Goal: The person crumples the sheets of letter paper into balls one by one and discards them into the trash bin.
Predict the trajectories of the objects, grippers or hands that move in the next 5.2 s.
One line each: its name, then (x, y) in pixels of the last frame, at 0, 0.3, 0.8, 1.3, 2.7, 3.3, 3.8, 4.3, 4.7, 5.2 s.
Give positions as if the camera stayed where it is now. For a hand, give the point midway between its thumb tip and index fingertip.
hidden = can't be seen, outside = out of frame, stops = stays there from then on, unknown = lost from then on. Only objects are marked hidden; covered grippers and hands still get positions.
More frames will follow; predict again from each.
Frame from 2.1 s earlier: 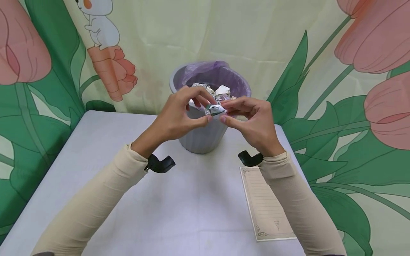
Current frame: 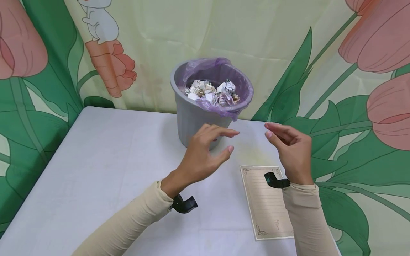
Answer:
beige letter paper with ornate border: (270, 201) (270, 201) (270, 201) (270, 201) (264, 205) (259, 206) (245, 200) (223, 208) (212, 202) (206, 201)
left hand: (238, 141) (238, 159) (239, 183) (248, 194) (251, 199) (242, 196) (226, 192) (207, 187) (195, 180) (189, 182)
right hand: (270, 128) (269, 148) (266, 174) (279, 184) (286, 198) (277, 202) (264, 208) (244, 210) (237, 207) (229, 213)

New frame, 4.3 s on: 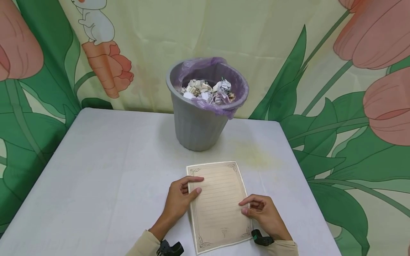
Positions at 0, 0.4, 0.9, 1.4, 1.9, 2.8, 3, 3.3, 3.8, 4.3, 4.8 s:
beige letter paper with ornate border: (218, 205) (207, 200) (202, 199) (204, 203) (201, 194) (203, 194) (203, 194) (201, 194) (195, 190) (192, 190) (189, 188)
left hand: (204, 185) (193, 179) (186, 181) (191, 187) (184, 183) (193, 189) (196, 192) (195, 194) (190, 191) stops
right hand: (242, 208) (234, 206) (227, 212) (229, 206) (227, 203) (223, 198) (221, 194) (216, 191) (210, 187) (200, 186) (192, 188)

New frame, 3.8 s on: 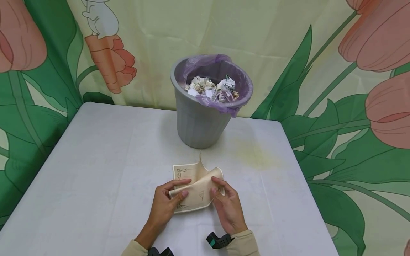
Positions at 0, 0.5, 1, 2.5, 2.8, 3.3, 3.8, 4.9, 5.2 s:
beige letter paper with ornate border: (197, 187) (194, 187) (191, 185) (191, 187) (192, 186) (191, 187) (188, 193) (188, 198) (189, 197)
right hand: (212, 185) (202, 183) (194, 185) (195, 187) (196, 187) (201, 177) (190, 185) (192, 191) (196, 188)

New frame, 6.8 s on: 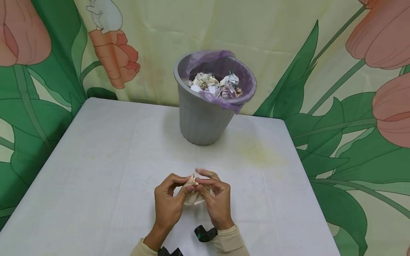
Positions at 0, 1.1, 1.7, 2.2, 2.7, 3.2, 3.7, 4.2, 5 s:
beige letter paper with ornate border: (193, 191) (191, 191) (189, 182) (190, 183) (189, 182) (188, 182) (189, 184) (190, 182) (191, 181)
left hand: (194, 184) (192, 182) (182, 176) (189, 179) stops
right hand: (197, 184) (193, 180) (195, 177) (193, 180) (194, 178) (191, 181) (187, 187) (196, 187) (201, 178)

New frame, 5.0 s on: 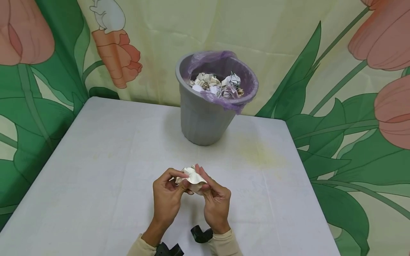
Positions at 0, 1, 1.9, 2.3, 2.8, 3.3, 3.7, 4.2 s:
left hand: (191, 180) (194, 183) (203, 184) (197, 178) (188, 178) (189, 177) (192, 178) (194, 178)
right hand: (202, 178) (194, 179) (206, 172) (201, 175) (196, 180) (193, 182) (195, 175) (196, 173)

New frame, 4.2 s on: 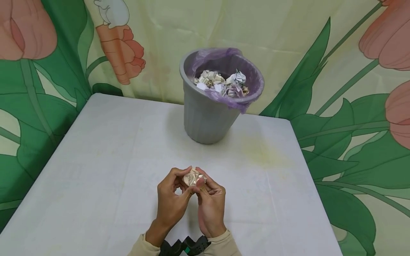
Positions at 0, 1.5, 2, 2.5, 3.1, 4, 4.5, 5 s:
beige letter paper with ornate border: (193, 178) (194, 182) (193, 178) (189, 182) (190, 186) (191, 180) (188, 187) (190, 187)
left hand: (197, 178) (193, 185) (197, 180) (192, 184) (194, 188) (195, 179) (192, 184) (188, 183)
right hand: (199, 173) (197, 178) (199, 174) (192, 179) (195, 188) (196, 184) stops

